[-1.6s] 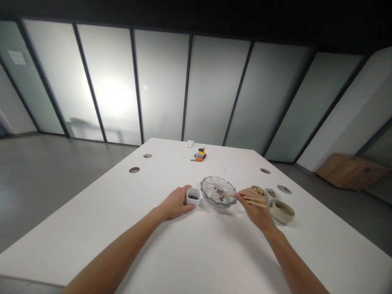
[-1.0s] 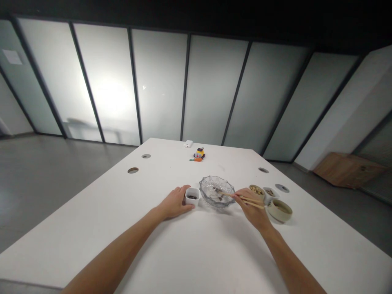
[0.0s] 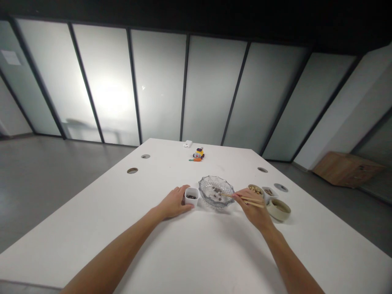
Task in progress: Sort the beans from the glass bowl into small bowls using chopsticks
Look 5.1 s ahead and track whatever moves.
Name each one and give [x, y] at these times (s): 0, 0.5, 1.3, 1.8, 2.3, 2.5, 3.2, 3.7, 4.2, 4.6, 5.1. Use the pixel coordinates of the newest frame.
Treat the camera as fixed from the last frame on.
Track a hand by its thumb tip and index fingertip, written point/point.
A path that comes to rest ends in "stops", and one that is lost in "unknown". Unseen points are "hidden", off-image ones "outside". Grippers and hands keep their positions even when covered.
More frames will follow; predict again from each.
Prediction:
pair of wooden chopsticks: [241, 198] [239, 198] [230, 194] [230, 195] [229, 195] [230, 196] [230, 197] [234, 199] stops
right hand: [233, 195]/[233, 200] [234, 192]/[229, 197] [224, 191]/[222, 194] [225, 191]/[223, 193] [224, 193]/[222, 195] [224, 193]/[222, 195] [224, 194]/[222, 198] [227, 193]/[225, 196] [228, 197]/[227, 201] [229, 197]/[228, 201] [229, 195]/[225, 199]

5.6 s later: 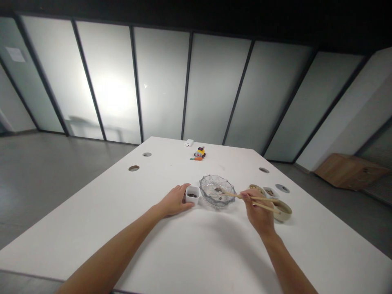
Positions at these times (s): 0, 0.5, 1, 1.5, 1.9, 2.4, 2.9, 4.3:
pair of wooden chopsticks: [246, 198] [241, 200] [240, 199] [243, 199] [240, 190] [237, 189] [238, 189] [235, 191]
right hand: [242, 192]/[239, 198] [234, 194]/[233, 200] [234, 194]/[232, 200] [236, 194]/[234, 199] [235, 182]/[230, 188] [231, 185]/[229, 190] [232, 185]/[229, 189] [228, 187]/[227, 191]

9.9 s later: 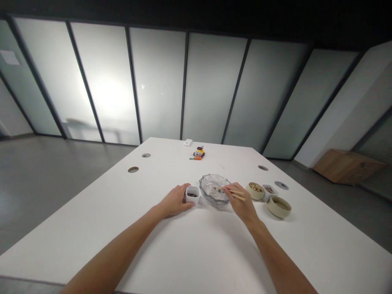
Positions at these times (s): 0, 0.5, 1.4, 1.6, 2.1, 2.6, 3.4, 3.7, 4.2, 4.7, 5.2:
pair of wooden chopsticks: [230, 192] [235, 191] [239, 188] [242, 188] [237, 189] [236, 188] [231, 191] [232, 191] [229, 192] [232, 190] [237, 188]
right hand: [223, 187]/[221, 192] [230, 183]/[225, 188] [234, 181]/[231, 186] [236, 179]/[233, 184] [232, 181]/[229, 186] [229, 183]/[227, 187] [225, 187]/[223, 192] [227, 184]/[224, 190] [221, 189]/[220, 192] [226, 186]/[224, 190] [231, 183]/[229, 188]

